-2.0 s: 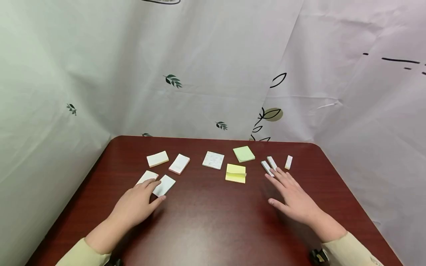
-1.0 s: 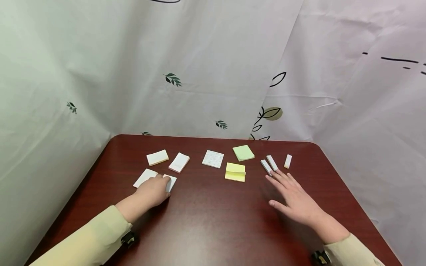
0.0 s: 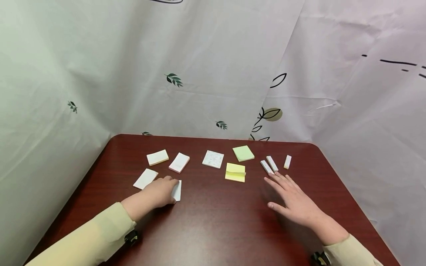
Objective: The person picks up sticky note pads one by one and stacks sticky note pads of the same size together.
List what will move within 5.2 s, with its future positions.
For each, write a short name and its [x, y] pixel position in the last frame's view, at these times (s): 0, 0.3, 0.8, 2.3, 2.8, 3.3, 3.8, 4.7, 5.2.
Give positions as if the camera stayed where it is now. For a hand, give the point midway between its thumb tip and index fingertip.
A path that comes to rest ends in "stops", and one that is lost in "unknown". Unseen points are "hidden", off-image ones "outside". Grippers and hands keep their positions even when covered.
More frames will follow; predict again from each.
blue rectangular sticky note pad: [176, 191] [183, 198] [189, 205] [195, 207] [190, 205] [190, 205] [192, 206] [191, 206] [189, 205]
left hand: [172, 195] [178, 203] [187, 211] [187, 208] [189, 196] [188, 192] [189, 210] [189, 208] [177, 183]

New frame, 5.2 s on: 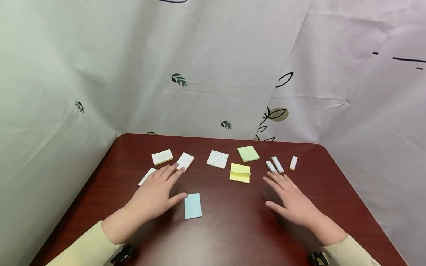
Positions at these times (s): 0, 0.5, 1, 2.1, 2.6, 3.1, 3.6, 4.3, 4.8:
pink rectangular sticky note pad: [148, 177] [148, 177] [148, 177] [148, 177] [148, 177] [153, 176] [154, 175] [156, 175] [158, 171]
left hand: [181, 183] [172, 188] [170, 191] [164, 192] [157, 187] [147, 182] [148, 180] [148, 182] [149, 176]
right hand: [264, 192] [247, 196] [207, 209] [196, 208] stops

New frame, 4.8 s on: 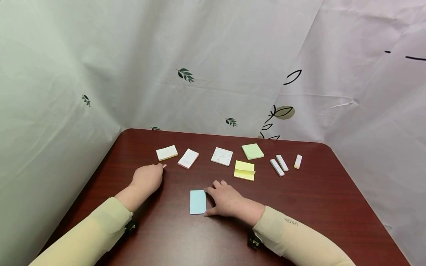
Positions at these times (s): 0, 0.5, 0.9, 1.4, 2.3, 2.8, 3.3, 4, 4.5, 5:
pink rectangular sticky note pad: [164, 167] [163, 168] [166, 176] [174, 192] [180, 197] [181, 196] [179, 190] [178, 192] [177, 202] [177, 202]
left hand: [155, 172] [155, 174] [155, 183] [165, 201] [172, 204] [173, 203] [171, 200] [169, 196] [172, 199] [171, 199]

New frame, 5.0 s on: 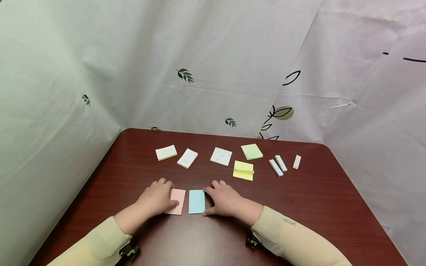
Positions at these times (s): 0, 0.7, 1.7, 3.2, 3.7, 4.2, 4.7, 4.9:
pink rectangular sticky note pad: [176, 202] [177, 202] [177, 203] [191, 197] [192, 198] [196, 200] stops
left hand: [170, 198] [173, 204] [173, 205] [189, 194] [191, 202] [193, 204] stops

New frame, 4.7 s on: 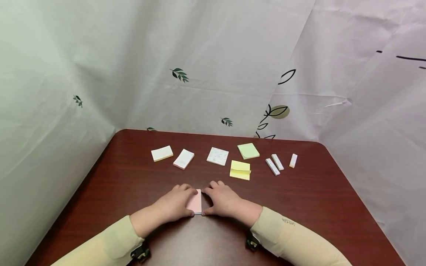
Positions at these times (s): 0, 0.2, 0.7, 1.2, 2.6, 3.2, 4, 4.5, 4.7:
left hand: [191, 206] [191, 205] [191, 205] [192, 206] [190, 204] [175, 190] [178, 169] [185, 157] [186, 160]

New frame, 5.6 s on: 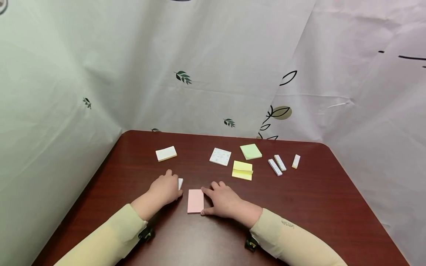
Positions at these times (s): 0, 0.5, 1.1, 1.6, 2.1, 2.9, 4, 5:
pink rectangular sticky note pad: [180, 183] [180, 193] [181, 193] [181, 193] [182, 192] [181, 189] [172, 185] [171, 197]
left hand: [173, 189] [175, 200] [176, 195] [177, 197] [177, 197] [174, 195] [164, 190] [167, 194]

